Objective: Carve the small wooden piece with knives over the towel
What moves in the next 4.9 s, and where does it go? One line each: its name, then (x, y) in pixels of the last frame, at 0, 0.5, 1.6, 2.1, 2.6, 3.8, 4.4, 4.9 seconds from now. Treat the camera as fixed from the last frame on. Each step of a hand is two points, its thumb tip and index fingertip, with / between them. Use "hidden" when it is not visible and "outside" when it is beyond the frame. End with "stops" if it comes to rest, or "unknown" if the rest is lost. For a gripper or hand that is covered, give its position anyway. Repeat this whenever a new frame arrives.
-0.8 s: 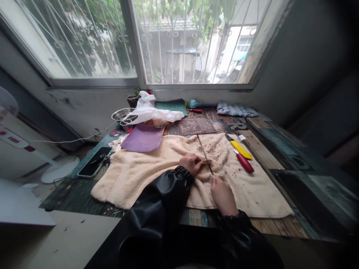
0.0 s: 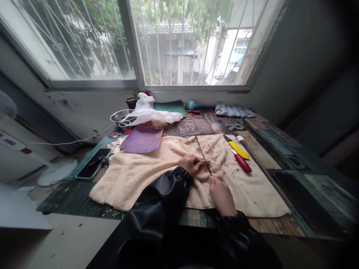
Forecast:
long metal file: (204, 158) (204, 156) (205, 159) (205, 158) (203, 153) (203, 157) (211, 146) (222, 149)
right hand: (211, 178)/(210, 181) (211, 177)/(209, 181) (211, 180)/(210, 182) (211, 181)/(211, 184) (210, 175)/(208, 179) (211, 175)/(208, 180) (216, 173)/(211, 173) (221, 174)/(214, 174)

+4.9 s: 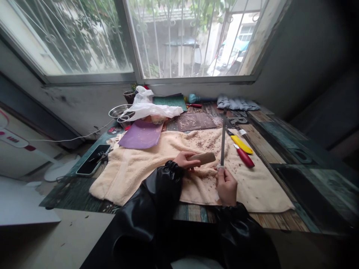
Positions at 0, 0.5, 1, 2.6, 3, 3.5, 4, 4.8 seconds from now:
long metal file: (223, 144) (223, 145) (224, 145) hidden (202, 153) (200, 154) (201, 158) (198, 156)
small flat wooden piece: (203, 159) (201, 162) (201, 174) (191, 151) (191, 151) (193, 151) (194, 154) (194, 155)
left hand: (201, 162)/(202, 160) (200, 165)/(201, 160) (200, 176)/(198, 173) (190, 155)/(190, 151) (190, 154)/(189, 149) (194, 152)/(193, 151) (195, 156)/(195, 154) (196, 156)/(195, 155)

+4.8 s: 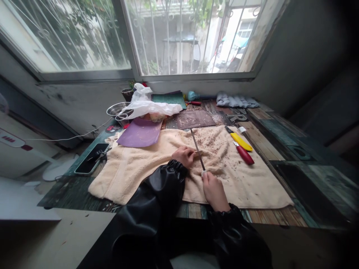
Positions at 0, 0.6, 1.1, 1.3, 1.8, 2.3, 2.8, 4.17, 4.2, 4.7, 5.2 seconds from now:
long metal file: (199, 153) (198, 152) (197, 149) (198, 150) (198, 150) (200, 152) (200, 151) (203, 143) (204, 143) (217, 145) (214, 144)
left hand: (196, 153)/(195, 153) (196, 154)/(194, 154) (195, 153)/(194, 152) (195, 152)/(194, 153) (195, 153)/(194, 153) (186, 144)/(186, 142) (172, 139)/(181, 139) (198, 159)/(198, 164) (198, 158)/(198, 164) (189, 146)/(199, 155) unknown
right hand: (205, 174)/(202, 180) (206, 172)/(204, 178) (205, 170)/(202, 176) (205, 170)/(202, 176) (205, 170)/(203, 176) (205, 171)/(202, 179) (205, 172)/(202, 179) (207, 173)/(204, 174) (207, 173)/(204, 174) (216, 169)/(209, 173) (214, 169)/(208, 173)

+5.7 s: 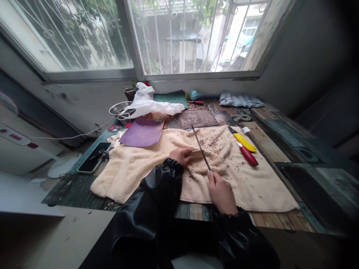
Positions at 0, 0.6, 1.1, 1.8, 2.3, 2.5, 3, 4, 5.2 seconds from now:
right hand: (210, 175)/(208, 179) (210, 175)/(210, 180) (210, 175)/(210, 180) (210, 174)/(211, 179) (211, 175)/(211, 178) (211, 174)/(212, 178) (210, 174)/(211, 177) (208, 171)/(208, 176) (207, 167)/(206, 172)

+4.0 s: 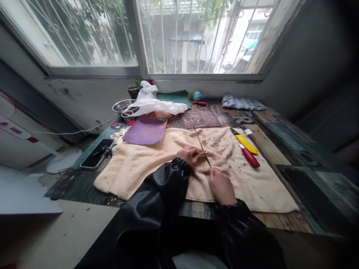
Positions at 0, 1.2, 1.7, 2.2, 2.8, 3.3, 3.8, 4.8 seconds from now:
long metal file: (204, 151) (203, 146) (202, 144) (205, 151) (205, 151) stops
left hand: (201, 155)/(199, 155) (202, 155)/(200, 155) (203, 155)/(200, 155) (201, 153)/(199, 153) (204, 157)/(204, 150) (204, 157)/(207, 151) (202, 154)/(200, 154) (202, 153)/(200, 153)

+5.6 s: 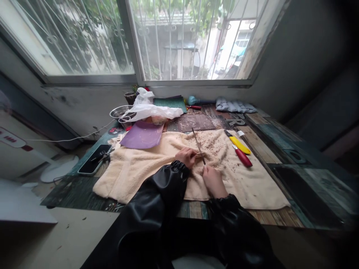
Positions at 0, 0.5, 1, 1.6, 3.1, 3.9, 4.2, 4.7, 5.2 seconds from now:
long metal file: (199, 149) (199, 150) (201, 153) (201, 153) (202, 155) (208, 149) (211, 151) (206, 154) (206, 155)
left hand: (197, 156)/(196, 155) (197, 155)/(195, 154) (198, 155)/(196, 155) (197, 154)/(196, 154) (196, 154)/(194, 153) (203, 161)/(202, 161) (199, 161)/(197, 157) (198, 158)/(198, 155) (200, 157)/(199, 156)
right hand: (206, 169)/(204, 174) (207, 170)/(205, 175) (207, 171)/(205, 177) (206, 171)/(204, 178) (211, 175)/(209, 182) (218, 178)/(217, 180) (220, 177)/(217, 183) (213, 176)/(211, 182) (213, 177)/(211, 183)

